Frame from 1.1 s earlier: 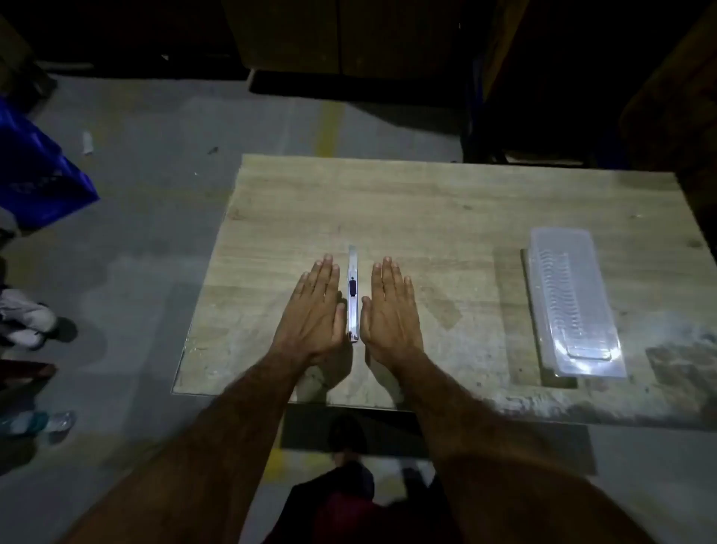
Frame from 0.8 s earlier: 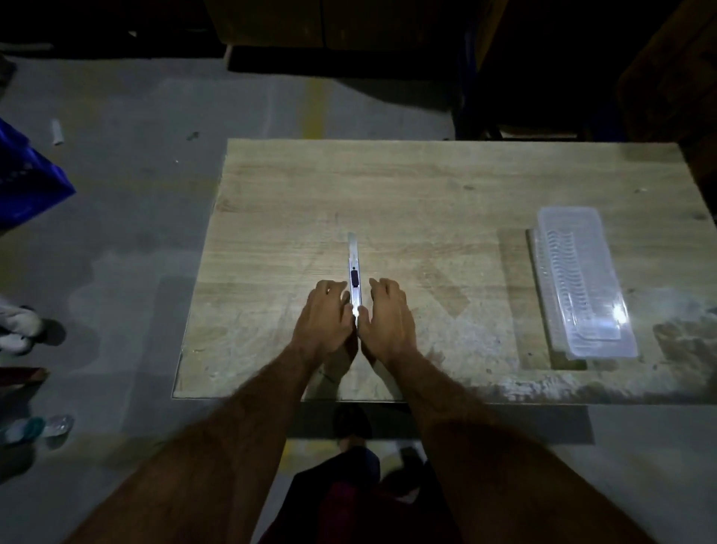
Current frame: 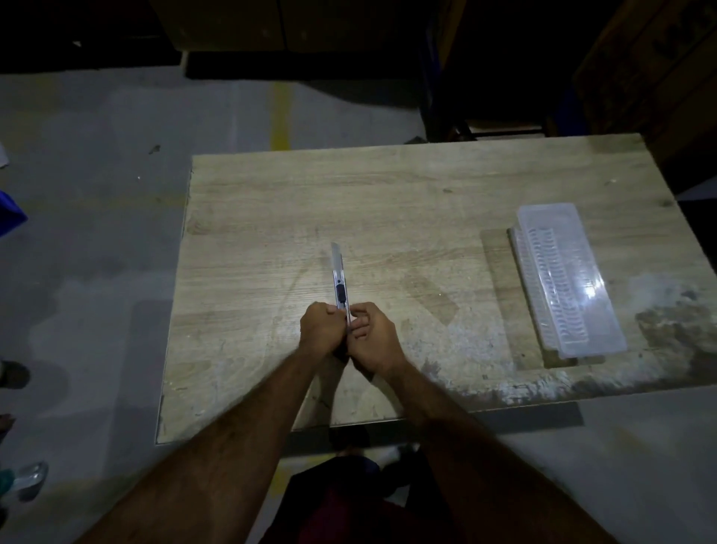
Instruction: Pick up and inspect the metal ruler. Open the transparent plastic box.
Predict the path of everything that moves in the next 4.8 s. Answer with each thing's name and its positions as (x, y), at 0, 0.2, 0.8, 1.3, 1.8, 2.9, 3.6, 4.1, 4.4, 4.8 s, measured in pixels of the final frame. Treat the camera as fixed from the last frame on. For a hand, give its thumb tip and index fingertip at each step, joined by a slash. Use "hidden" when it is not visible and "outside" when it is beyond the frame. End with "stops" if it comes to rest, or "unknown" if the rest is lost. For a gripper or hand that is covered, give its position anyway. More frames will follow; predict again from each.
slim metal ruler-like cutter with black slider: (341, 294) (347, 293) (354, 308) (367, 321) (391, 323) (484, 300) (482, 299) (488, 298) stops
transparent plastic box lid: (569, 277) (569, 277) (569, 277) (569, 277) (569, 277) (576, 277) (574, 275) (574, 277) (602, 259) (644, 267)
left hand: (342, 311)/(347, 324) (347, 307)/(350, 322) (357, 296)/(359, 302) (380, 358)/(374, 325) (392, 344)/(395, 346) (482, 316)/(478, 310) (482, 311)/(470, 301) (560, 296)/(560, 306) (547, 307)/(535, 302) (556, 304)/(546, 303)
right hand: (350, 346)/(349, 320) (350, 338)/(351, 335) (360, 353)/(357, 345) (378, 356)/(369, 360) (398, 360)/(387, 366) (588, 341)/(607, 310) (561, 339)/(605, 287) (569, 347)/(598, 284) (617, 314)/(613, 277) (633, 319)/(665, 279)

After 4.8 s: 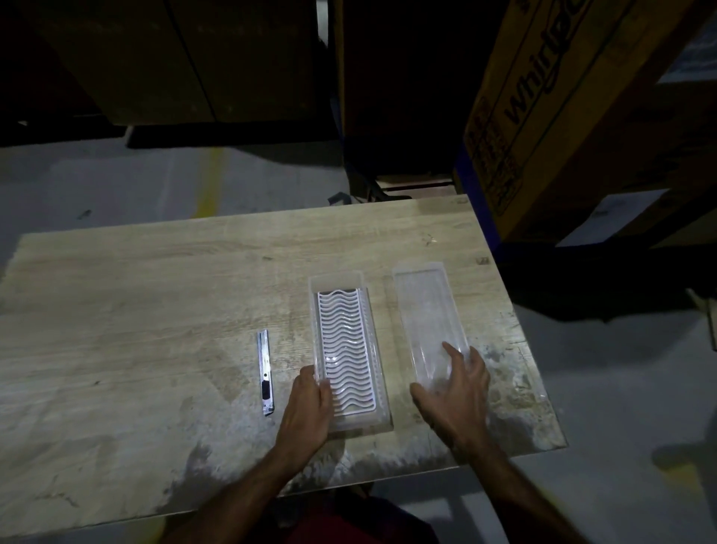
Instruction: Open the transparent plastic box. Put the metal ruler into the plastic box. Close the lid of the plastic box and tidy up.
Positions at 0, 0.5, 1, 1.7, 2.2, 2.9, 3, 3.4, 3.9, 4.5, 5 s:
slim metal ruler-like cutter with black slider: (264, 371) (263, 367) (263, 370) (256, 361) (331, 335) (345, 348) stops
transparent plastic box lid: (432, 331) (430, 338) (430, 338) (430, 338) (430, 338) (430, 338) (430, 338) (429, 336) (351, 340) stops
left hand: (324, 377)/(325, 375) (275, 374)/(273, 372) (260, 387)/(258, 387) (261, 378)/(260, 391) (331, 352)/(324, 346) (248, 437)/(255, 433) (244, 428)/(250, 423) (307, 394)/(305, 385) (313, 380)/(317, 375) (322, 273)/(317, 285) (355, 308)/(360, 270)
right hand: (409, 389)/(445, 344) (418, 372)/(437, 350) (257, 409)/(268, 383) (252, 399)/(259, 380) (324, 370)/(333, 357) (350, 366)/(352, 357) (366, 345)/(372, 338) (409, 387)/(454, 354) (322, 400)/(371, 361) (326, 388)/(365, 363) (334, 388)/(369, 352)

